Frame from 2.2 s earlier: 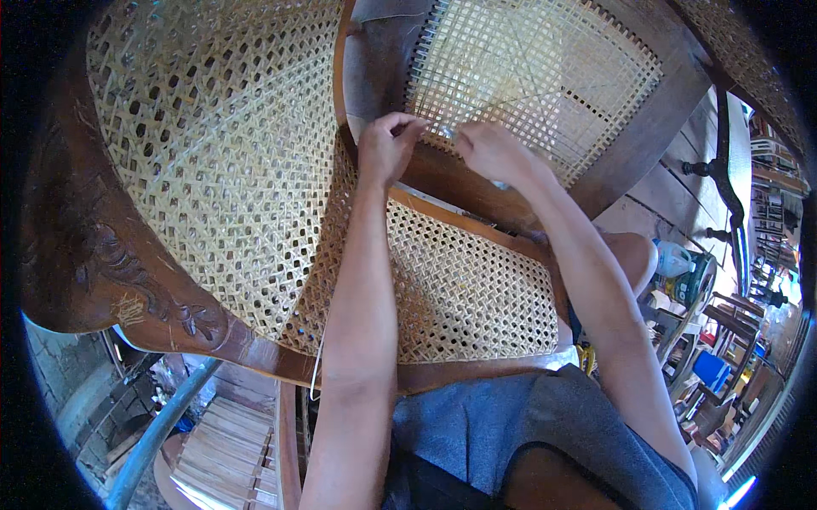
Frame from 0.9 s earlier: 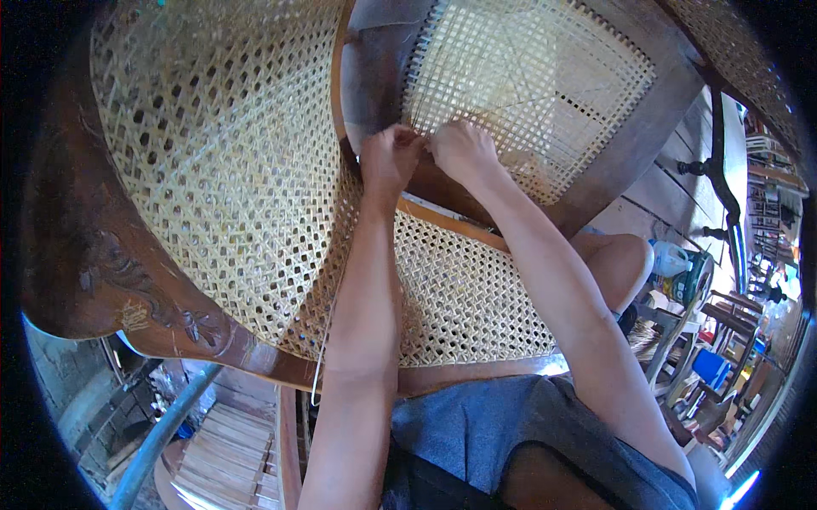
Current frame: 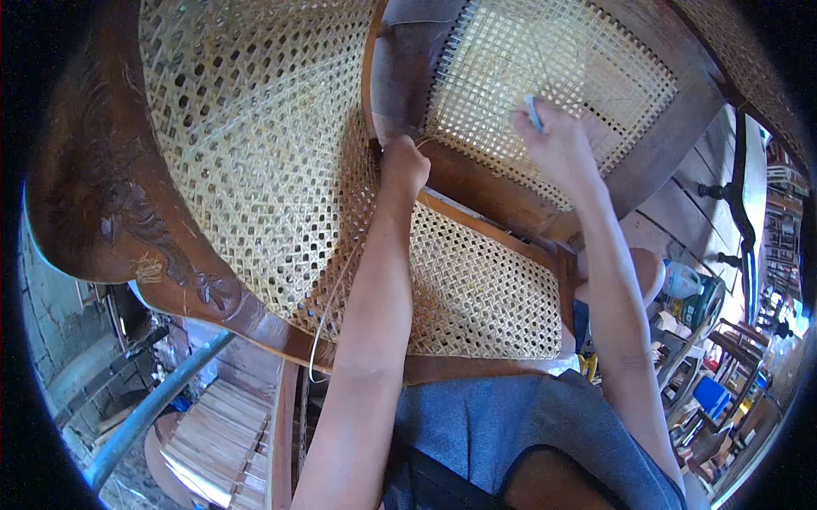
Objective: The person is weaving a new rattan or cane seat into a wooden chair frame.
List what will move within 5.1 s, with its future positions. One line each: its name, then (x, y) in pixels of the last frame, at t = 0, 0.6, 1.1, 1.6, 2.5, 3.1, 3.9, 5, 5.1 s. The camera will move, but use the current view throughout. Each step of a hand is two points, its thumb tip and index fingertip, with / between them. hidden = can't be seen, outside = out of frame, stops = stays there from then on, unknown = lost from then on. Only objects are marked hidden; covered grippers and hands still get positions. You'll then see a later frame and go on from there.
yellow-handled snips: (587, 365) (587, 365) (587, 365) (587, 365) (587, 365) (642, 344) (497, 203) (455, 210) (452, 212)
small metal weaving tool: (534, 113) (512, 120) (622, 112) (714, 122) (606, 353) (645, 283) (491, 171) hidden hidden
long rattan weaving strand: (472, 125) (472, 127) (552, 106) (566, 99) (534, 107) (522, 110) (574, 128) (527, 110) (519, 109)
rattan strand tail piece: (327, 306) (326, 324) (326, 339) hidden hidden hidden (245, 306) (398, 151) (400, 151)
left hand: (412, 151)/(411, 149) (411, 154)/(413, 155) (414, 147)/(415, 145) (399, 163)/(392, 158) (392, 113)/(393, 116) (391, 161)/(388, 168) (202, 365)/(200, 358) (396, 152)/(385, 157) (398, 157)/(386, 158)
right hand: (520, 116)/(525, 127) (541, 135)/(531, 119) (705, 139)/(711, 131) (697, 119)/(705, 124) (593, 354)/(608, 336) (637, 316)/(639, 301) (478, 204)/(471, 190) (433, 204)/(437, 201) (432, 205)/(435, 199)

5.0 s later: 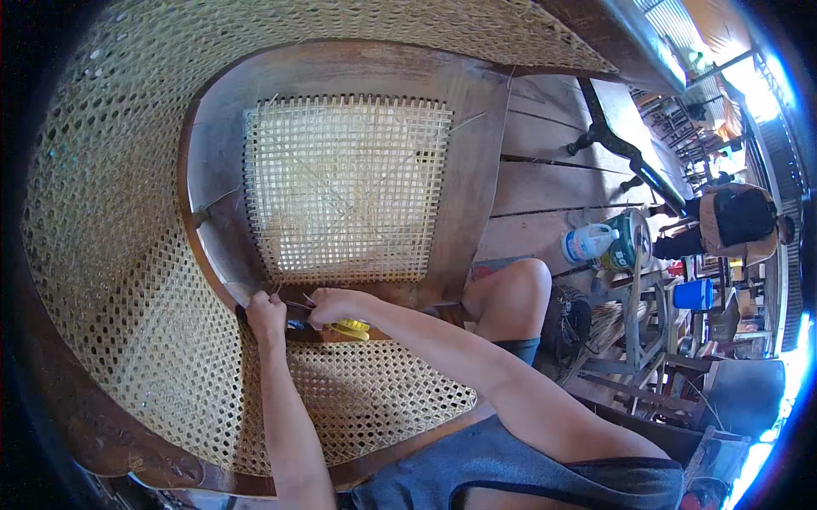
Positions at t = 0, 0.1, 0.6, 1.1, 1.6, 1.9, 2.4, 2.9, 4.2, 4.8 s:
yellow-handled snips: (337, 325) (337, 327) (326, 313) (326, 314) (473, 340) (536, 406) (524, 393) (517, 386) stops
small metal weaving tool: hidden hidden hidden hidden (417, 300) (512, 356) (507, 347) (517, 331) hidden hidden
long rattan weaving strand: (357, 204) (350, 208) (349, 217) (348, 216) (340, 230) (340, 230) (340, 230) (340, 230) (291, 268) (291, 272)
rattan strand tail piece: (276, 293) (277, 293) (281, 289) (283, 289) (299, 398) hidden hidden hidden hidden hidden
left hand: (274, 296)/(269, 303) (278, 298)/(269, 304) (276, 292)/(277, 292) (281, 291)/(279, 290) (250, 300)/(257, 300) unknown
right hand: (319, 329)/(323, 322) (320, 329)/(322, 321) (312, 309)/(323, 313) (302, 303)/(313, 309) (411, 324)/(417, 306) (513, 371)/(522, 358) (510, 357)/(520, 344) (494, 334)/(495, 327) (292, 268)/(291, 261) (302, 273)/(291, 270)

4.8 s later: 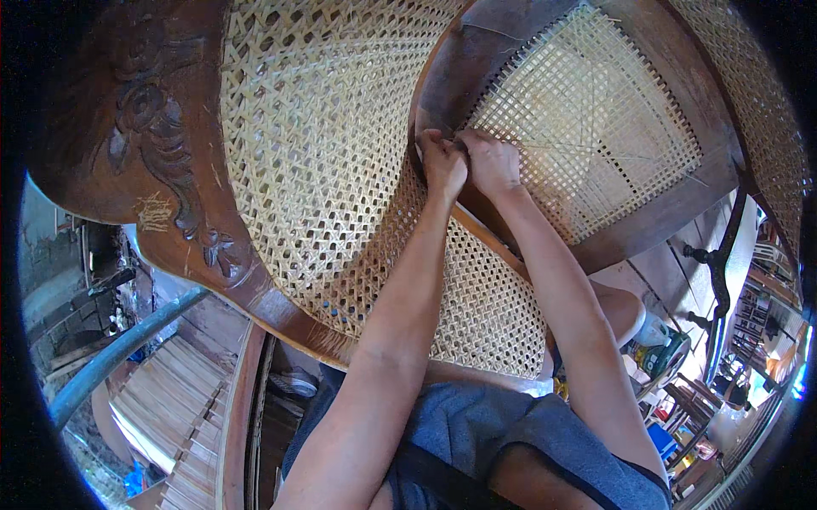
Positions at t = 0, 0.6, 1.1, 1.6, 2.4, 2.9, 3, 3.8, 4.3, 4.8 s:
small metal weaving tool: hidden hidden hidden hidden (576, 246) (575, 243) (574, 243) (567, 242) (565, 242) (546, 246)
long rattan weaving strand: (457, 140) (456, 139) (458, 139) (459, 142) (506, 188) (509, 189) (509, 188) (507, 187) (503, 188) (453, 144)
right hand: (472, 150)/(462, 139) (470, 151)/(468, 143) (468, 153)/(468, 145) (465, 158)/(466, 147) (565, 233)/(565, 227) (564, 232)/(563, 227) (563, 232)/(563, 227) (553, 231)/(552, 227) (550, 231)/(550, 227) (535, 247)/(537, 241)

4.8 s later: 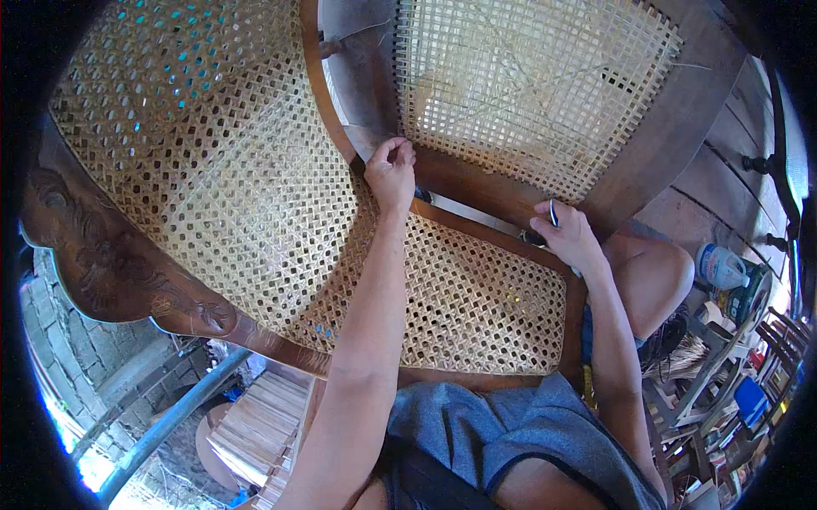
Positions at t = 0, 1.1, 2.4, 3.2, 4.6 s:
small metal weaving tool: (553, 214) (422, 140) (459, 121) (463, 132) (446, 164)
long rattan weaving strand: (411, 145) (420, 140) (436, 130) (427, 138) (414, 139)
left hand: (406, 143)/(406, 142) (421, 141)/(420, 138) (423, 134)/(419, 136) (416, 139)/(415, 143) (412, 138)/(411, 138)
right hand: (538, 219)/(543, 210) (434, 141)/(431, 132) (466, 126)/(469, 114) (490, 127)/(482, 117) (441, 158)/(441, 165)

